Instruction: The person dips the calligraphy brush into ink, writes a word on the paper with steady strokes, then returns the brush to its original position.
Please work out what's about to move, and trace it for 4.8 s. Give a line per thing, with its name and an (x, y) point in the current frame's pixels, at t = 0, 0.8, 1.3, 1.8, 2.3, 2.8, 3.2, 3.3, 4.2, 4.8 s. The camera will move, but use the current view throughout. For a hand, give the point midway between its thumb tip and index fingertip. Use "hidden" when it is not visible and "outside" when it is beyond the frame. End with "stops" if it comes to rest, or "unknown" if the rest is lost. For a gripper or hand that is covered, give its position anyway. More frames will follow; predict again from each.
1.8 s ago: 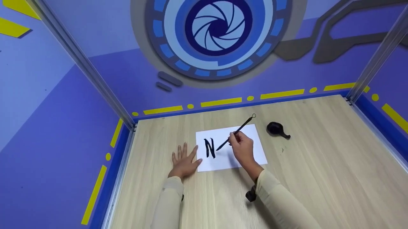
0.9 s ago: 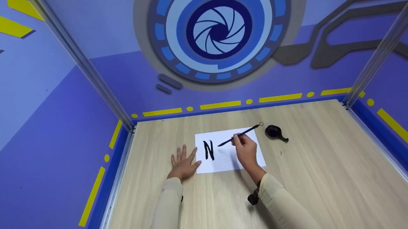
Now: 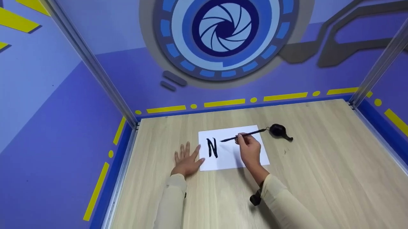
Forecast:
black calligraphy brush: (244, 135) (244, 136) (240, 138) (241, 138) (240, 139) (239, 138) (239, 139) (238, 139) (233, 140) (235, 140)
right hand: (239, 138) (240, 137) (236, 140) (236, 140) (236, 141) (235, 141) stops

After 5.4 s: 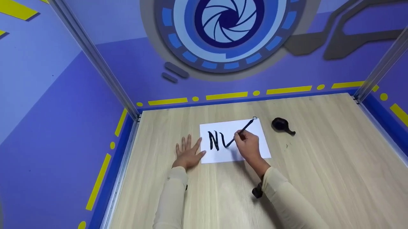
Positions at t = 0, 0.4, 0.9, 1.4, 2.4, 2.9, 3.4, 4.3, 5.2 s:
black calligraphy brush: (240, 133) (247, 129) (246, 131) (249, 131) (245, 134) (246, 135) (248, 134) (250, 134) (252, 134)
right hand: (237, 137) (244, 132) (243, 133) (245, 132) (242, 135) (241, 138) (245, 136) (250, 135) (251, 134)

